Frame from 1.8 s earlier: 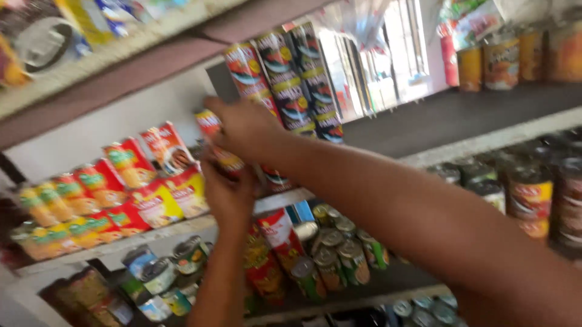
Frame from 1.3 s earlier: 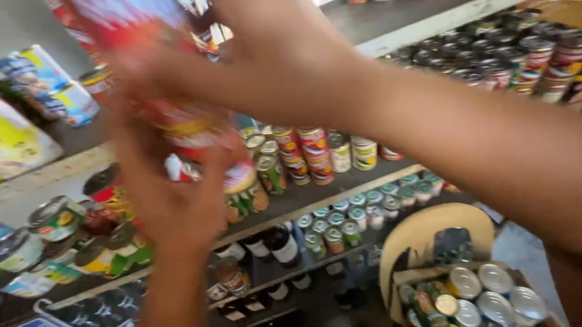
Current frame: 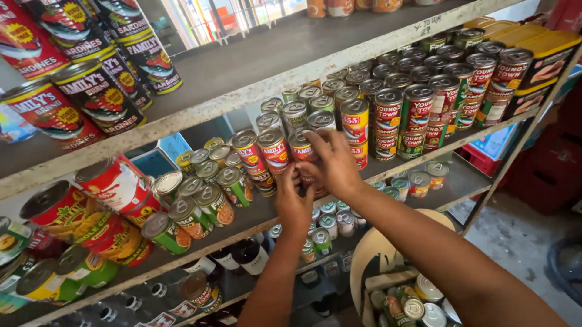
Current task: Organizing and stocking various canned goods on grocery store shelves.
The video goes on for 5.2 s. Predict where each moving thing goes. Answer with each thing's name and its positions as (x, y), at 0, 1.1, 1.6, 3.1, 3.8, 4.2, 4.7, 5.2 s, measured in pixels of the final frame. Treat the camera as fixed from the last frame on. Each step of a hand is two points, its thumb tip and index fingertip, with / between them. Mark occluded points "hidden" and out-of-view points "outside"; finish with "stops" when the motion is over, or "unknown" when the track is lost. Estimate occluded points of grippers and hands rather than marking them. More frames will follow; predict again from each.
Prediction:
red Family's sardine can: (303, 148) (301, 151) (300, 134) (254, 147) stops
red Family's sardine can: (313, 182) (300, 181) stops
red Family's sardine can: (53, 114) (53, 114) (53, 114) (53, 114) (4, 116) (6, 89) (238, 191) (240, 199)
black Family's sardine can: (98, 95) (98, 95) (98, 95) (98, 95) (70, 105) (104, 71) (268, 183) (262, 193)
left hand: (314, 185)/(292, 164) (276, 177)/(264, 164) (294, 180)/(284, 163) (0, 90)/outside (43, 127)/outside (90, 115)/outside (256, 201)/(227, 176) (253, 211)/(233, 192)
right hand: (299, 166)/(309, 132) (295, 169)/(303, 130) (293, 152)/(301, 125) (115, 96)/(94, 56) (57, 125)/(31, 60) (115, 118)/(78, 30) (262, 202)/(260, 161) (262, 211)/(256, 182)

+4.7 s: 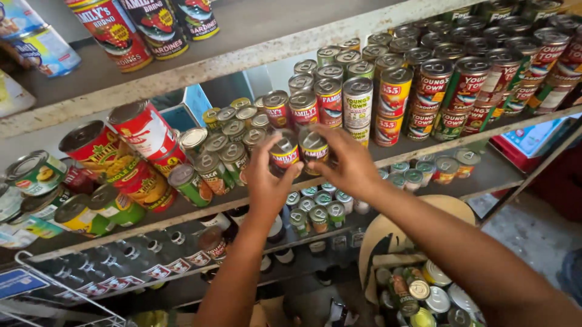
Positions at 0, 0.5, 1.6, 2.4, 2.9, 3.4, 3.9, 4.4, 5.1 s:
red Family's sardine can: (285, 153) (280, 162) stops
black Family's sardine can: (314, 149) (302, 158) (303, 163) stops
red Family's sardine can: outside outside outside outside outside outside outside (344, 132) (343, 121)
red Family's sardine can: outside outside outside outside outside outside outside (290, 157) (293, 133)
left hand: (301, 164)/(277, 136) (291, 175)/(275, 155) outside outside outside outside (176, 14)/outside (294, 148)/(274, 132) (315, 137)/(279, 112)
right hand: (308, 167)/(312, 125) (301, 176)/(299, 147) outside outside outside outside (247, 22)/outside (332, 150)/(343, 112) (334, 138)/(355, 111)

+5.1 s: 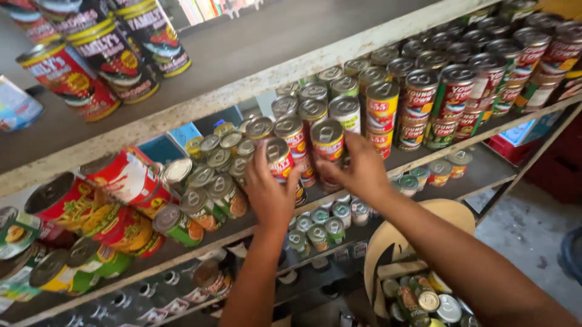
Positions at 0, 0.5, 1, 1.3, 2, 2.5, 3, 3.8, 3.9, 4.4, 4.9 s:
red Family's sardine can: (69, 82) (69, 82) (69, 82) (69, 82) (65, 82) outside (232, 203) (383, 157) (376, 153) (384, 152) (401, 168)
left hand: (300, 164)/(261, 144) (304, 168)/(262, 157) (304, 171)/(255, 159) (224, 144)/(170, 129) (64, 65)/outside (1, 57)/outside (254, 210)/(211, 197) (382, 184)/(372, 159) (379, 182)/(369, 155) (375, 183)/(367, 159) (383, 183)/(387, 172)
right hand: (320, 164)/(338, 133) (321, 167)/(342, 137) (324, 174)/(350, 140) (314, 147)/(327, 115) outside (175, 38)/outside (333, 184)/(332, 165) (372, 180)/(385, 152) (368, 176)/(382, 147) (367, 173)/(387, 146) (379, 164)/(397, 134)

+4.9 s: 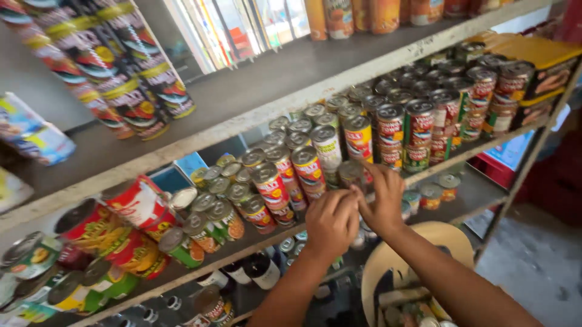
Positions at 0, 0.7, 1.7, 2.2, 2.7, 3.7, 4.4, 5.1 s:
black Family's sardine can: outside outside outside (136, 5) outside (389, 88) (405, 165) (416, 168)
black Family's sardine can: (91, 53) (62, 50) (127, 69) (146, 78) (150, 76) (198, 78) (363, 153) (372, 155)
black Family's sardine can: (136, 109) (136, 109) (144, 126) (148, 135) (146, 135) hidden hidden hidden
left hand: (354, 204)/(355, 194) (49, 39)/outside (136, 57)/(66, 14) (166, 91)/(111, 35) (165, 92)/(122, 45) (253, 117)/(174, 74) (398, 157)/(369, 142) (410, 161)/(376, 144)
right hand: (353, 188)/(365, 162) (136, 56)/(124, 12) (116, 59)/outside (120, 58)/(132, 15) (123, 52)/(138, 20) (373, 121)/(375, 97) (395, 190)/(411, 165) (402, 194)/(420, 170)

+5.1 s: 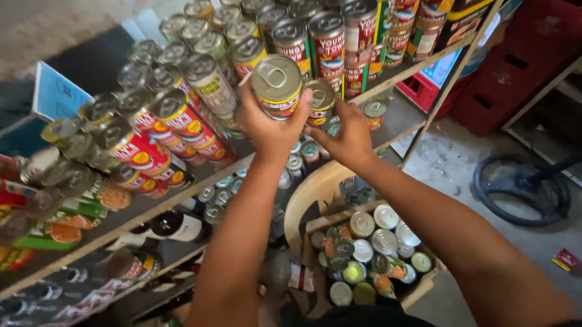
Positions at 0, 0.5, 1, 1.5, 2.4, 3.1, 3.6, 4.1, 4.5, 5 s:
black Family's sardine can: (318, 103) (349, 230) (327, 272) (269, 251) outside outside outside outside outside outside
black Family's sardine can: (276, 87) (297, 210) (264, 246) (208, 248) hidden outside outside outside outside outside
black Family's sardine can: hidden (324, 246) (309, 277) (263, 256) hidden outside outside outside stops
left hand: (308, 95)/(265, 74) (316, 212)/(295, 202) (282, 243)/(266, 239) (207, 248)/(208, 230) outside outside outside outside outside outside
right hand: (309, 133)/(328, 103) (361, 237)/(334, 224) (337, 272)/(307, 272) (277, 252)/(254, 248) outside outside outside outside outside outside

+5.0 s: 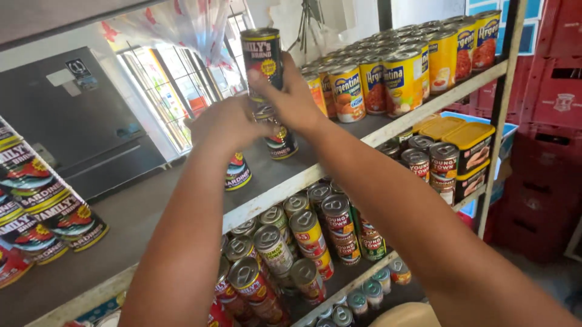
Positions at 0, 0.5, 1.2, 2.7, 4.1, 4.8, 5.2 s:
black Family's sardine can: (263, 60) (258, 75) (251, 80) (268, 90) (249, 79) stops
black Family's sardine can: (236, 170) (224, 169) (222, 156) (241, 12) (227, 22) stops
left hand: (275, 129)/(253, 115) (256, 131)/(240, 118) (233, 147)/(208, 112) (267, 48)/(244, 42) (258, 170)/(250, 159) (254, 164)/(252, 156) (373, 109)/(366, 96)
right hand: (252, 75)/(267, 52) (245, 86)/(253, 74) (253, 100)/(262, 78) (261, 120)/(268, 85) (248, 125)/(260, 82) (335, 80)/(354, 63) (394, 91)/(430, 36)

